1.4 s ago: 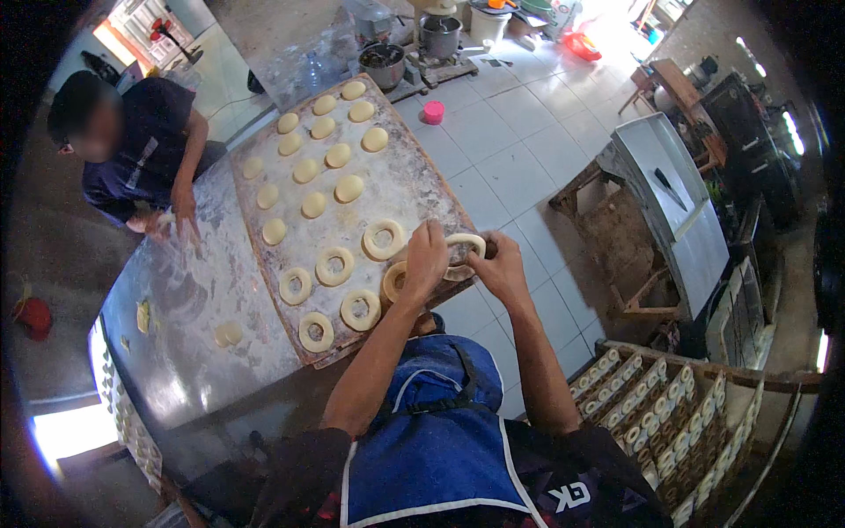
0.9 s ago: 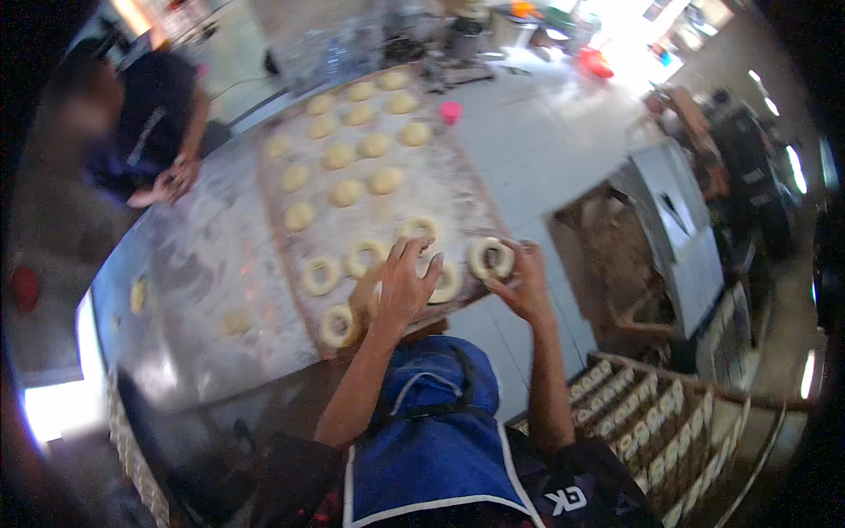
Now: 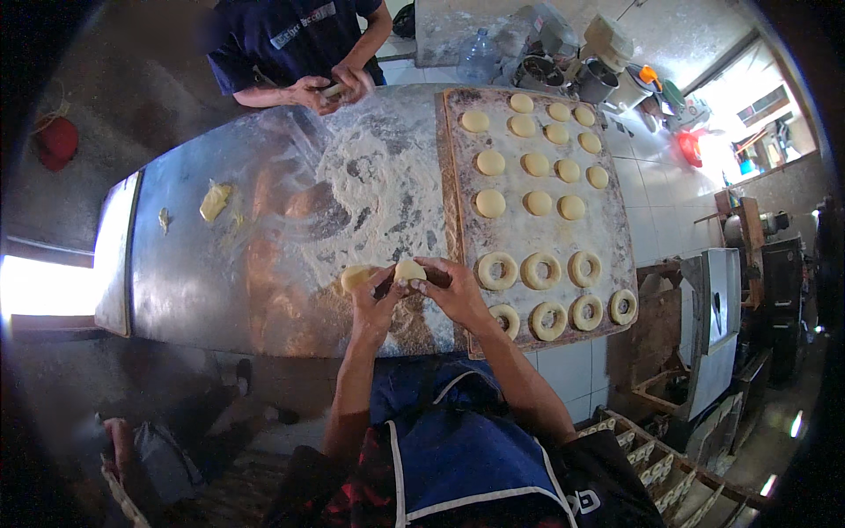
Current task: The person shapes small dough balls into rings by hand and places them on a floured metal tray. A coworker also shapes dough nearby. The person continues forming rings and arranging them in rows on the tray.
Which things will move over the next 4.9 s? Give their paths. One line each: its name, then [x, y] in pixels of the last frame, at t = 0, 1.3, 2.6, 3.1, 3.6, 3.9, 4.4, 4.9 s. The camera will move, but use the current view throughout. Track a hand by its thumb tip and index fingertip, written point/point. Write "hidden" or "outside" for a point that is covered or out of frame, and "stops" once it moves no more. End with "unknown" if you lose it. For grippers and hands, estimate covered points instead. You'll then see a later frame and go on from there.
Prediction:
dough piece: [408, 271] [582, 273] [627, 279] [638, 269] [616, 262] stops
dough piece: [572, 207] [572, 207] [572, 207] [572, 207] [572, 207] [554, 202] [440, 241] [418, 247]
dough piece: [537, 203] [537, 203] [537, 203] [537, 203] [537, 203] [484, 227] [388, 272] [381, 274]
left hand: [403, 283]/[399, 267] [568, 249]/[561, 261] [608, 255]/[606, 265] [618, 252]/[618, 238] [602, 246]/[596, 233] [531, 204]/[519, 195] [395, 271]/[379, 260] [358, 290]/[344, 278]
right hand: [417, 283]/[417, 263] [583, 255]/[570, 274] [639, 271]/[619, 281] [636, 276]/[633, 270] [611, 257]/[622, 238] [556, 207]/[550, 201] [438, 251]/[438, 229] [431, 261]/[417, 221]

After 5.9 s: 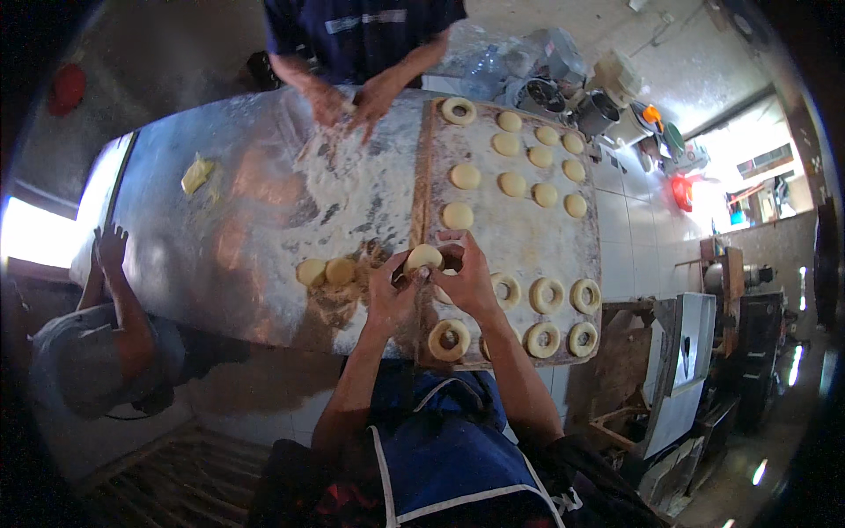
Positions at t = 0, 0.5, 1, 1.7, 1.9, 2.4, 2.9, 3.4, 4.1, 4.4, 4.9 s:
dough piece: [422, 259] [509, 263] [568, 266] [578, 266] [578, 269] [587, 268] [582, 247] [575, 245] [585, 246] stops
dough piece: [341, 271] [341, 271] [341, 271] [341, 271] [341, 271] [341, 271] [341, 271] [341, 271] [358, 277] [363, 282] [376, 279]
left hand: [420, 270]/[413, 255] [497, 265]/[486, 247] [555, 238]/[552, 252] [559, 238]/[564, 254] [566, 244]/[561, 259] [583, 241]/[575, 254] [577, 221]/[564, 216] [506, 239]/[494, 228] [353, 288]/[343, 267] [356, 290]/[355, 277] [378, 293]/[373, 263]
right hand: [429, 271]/[442, 238] [519, 247]/[512, 244] [573, 241]/[558, 270] [591, 249]/[572, 275] [596, 253]/[577, 277] [597, 259]/[583, 270] [591, 258]/[600, 246] [569, 258]/[593, 243] [371, 290]/[375, 265] [367, 289]/[371, 261] [386, 260]/[391, 246]

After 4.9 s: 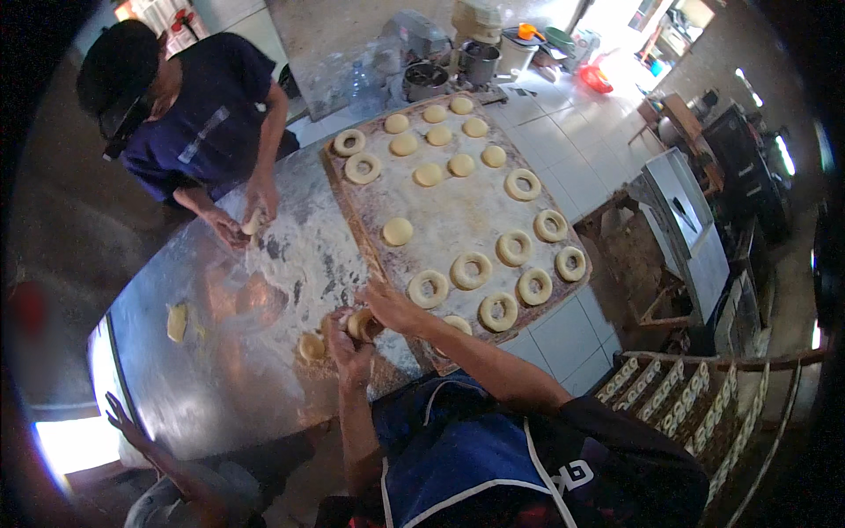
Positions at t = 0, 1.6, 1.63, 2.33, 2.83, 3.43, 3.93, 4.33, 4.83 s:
dough piece: [360, 323] [489, 221] [488, 218] [502, 213] [489, 201] stops
dough piece: [397, 231] [397, 231] [397, 231] [397, 231] [397, 231] [397, 231] [344, 314] [341, 323] [354, 317]
left hand: [370, 333]/[351, 313] [464, 213]/[466, 225] [465, 211]/[465, 223] [472, 204]/[461, 197] [486, 200]/[471, 191] [394, 306]/[384, 296] [333, 375]/[326, 368] [349, 331]/[343, 323] [343, 330]/[340, 313]
right hand: [358, 304]/[356, 290] [493, 206]/[498, 227] [492, 207]/[498, 227] [502, 202]/[503, 206] [510, 222]/[511, 195] [412, 231]/[407, 208] [355, 311]/[347, 288] [355, 323]/[353, 299] [363, 287]/[361, 292]

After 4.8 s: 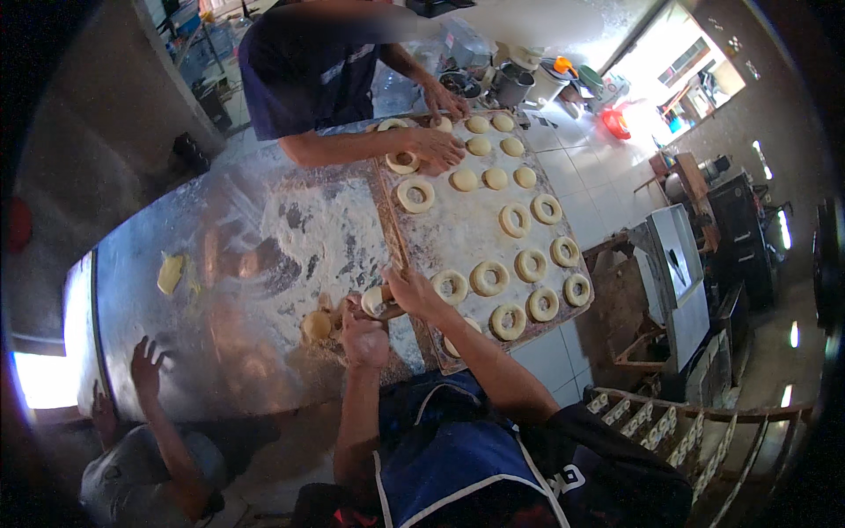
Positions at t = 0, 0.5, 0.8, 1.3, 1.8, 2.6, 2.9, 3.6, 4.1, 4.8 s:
dough piece: [375, 301] [414, 283] [441, 275] [473, 252] [478, 241] [464, 229] [467, 230] stops
dough piece: [317, 325] [317, 325] [317, 325] [317, 325] [317, 325] [317, 325] [317, 325] [343, 310] [343, 312] [377, 290]
left hand: [360, 312]/[360, 295] [379, 270]/[393, 272] [407, 256]/[419, 264] [450, 243]/[457, 243] [448, 233]/[451, 230] [454, 225]/[441, 217] [350, 283]/[341, 278] [342, 321]/[328, 309] [338, 317]/[330, 304] [344, 268]/[351, 263]
right hand: [386, 273]/[380, 278] [418, 263]/[415, 284] [442, 255]/[446, 278] [479, 230]/[480, 262] [490, 228]/[492, 252] [529, 244]/[518, 226] [493, 247]/[481, 230] [361, 317]/[355, 300] [352, 324]/[352, 285] [376, 256]/[380, 283]

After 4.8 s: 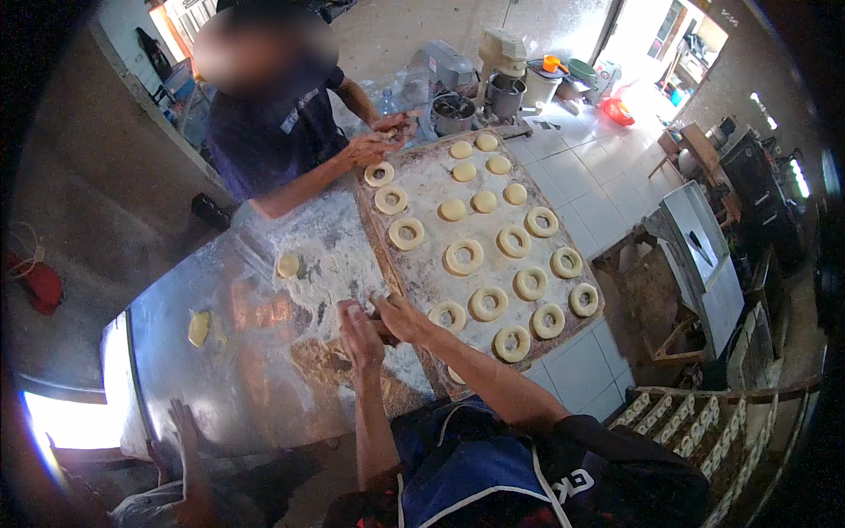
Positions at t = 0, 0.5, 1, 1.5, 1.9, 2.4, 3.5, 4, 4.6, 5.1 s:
dough piece: [380, 329] [383, 319] [376, 373] [383, 366] [391, 346] [419, 282] hidden [421, 277] stops
dough piece: [453, 209] [453, 209] [453, 209] [453, 209] [453, 209] [453, 209] [428, 250] [314, 348] stops
dough piece: [485, 201] [485, 201] [485, 201] [485, 201] [485, 201] [485, 201] [453, 230] [351, 327] [338, 334] [362, 323]
left hand: [345, 313]/[354, 306] [362, 314]/[365, 304] [372, 370]/[348, 368] [376, 365]/[350, 361] [386, 346]/[365, 339] [398, 281]/[389, 277] [433, 257]/[416, 247] [338, 346]/[322, 342] [339, 335]/[343, 326] [345, 327]/[340, 318]
right hand: [372, 299]/[381, 322] [386, 305]/[400, 317] [384, 360]/[391, 363] [388, 358]/[395, 360] [397, 340]/[402, 343] [428, 294]/[432, 284] [458, 237]/[454, 227] [359, 323]/[358, 307] [349, 338]/[347, 309] [369, 292]/[364, 308]

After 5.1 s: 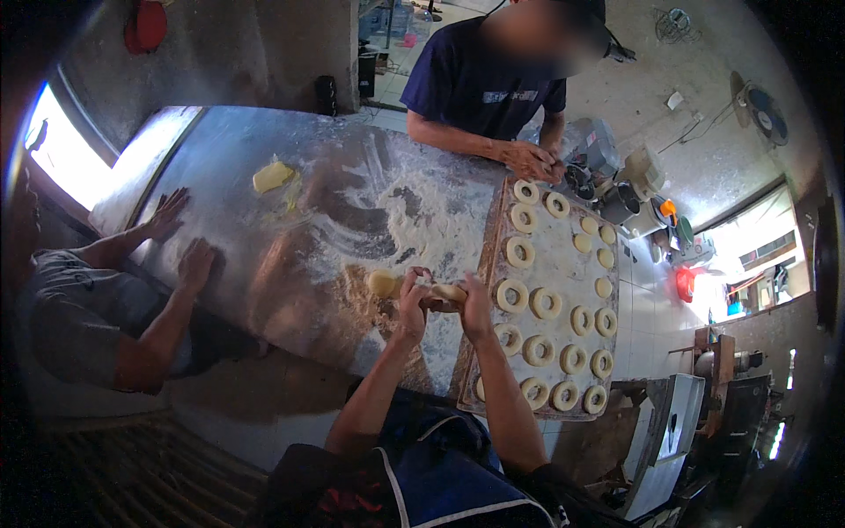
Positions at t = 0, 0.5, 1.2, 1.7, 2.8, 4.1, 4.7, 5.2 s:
dough piece: [446, 292] [490, 294] [542, 296] [557, 261] stops
dough piece: [603, 286] [603, 286] [603, 286] [603, 286] [439, 282] [496, 277] [548, 290] [575, 294]
left hand: [428, 284]/[428, 273] [475, 274]/[481, 285] [529, 270]/[531, 282] [535, 241]/[528, 239] [376, 304]/[372, 300] [480, 271]/[475, 274] [530, 270]/[530, 276] [556, 283]/[556, 273]
right hand: [469, 273]/[450, 281] [500, 281]/[488, 298] [561, 276]/[546, 300] [567, 270]/[568, 269] [446, 279]/[451, 266] [499, 270]/[484, 290] [554, 281]/[548, 303] [583, 281]/[573, 305]

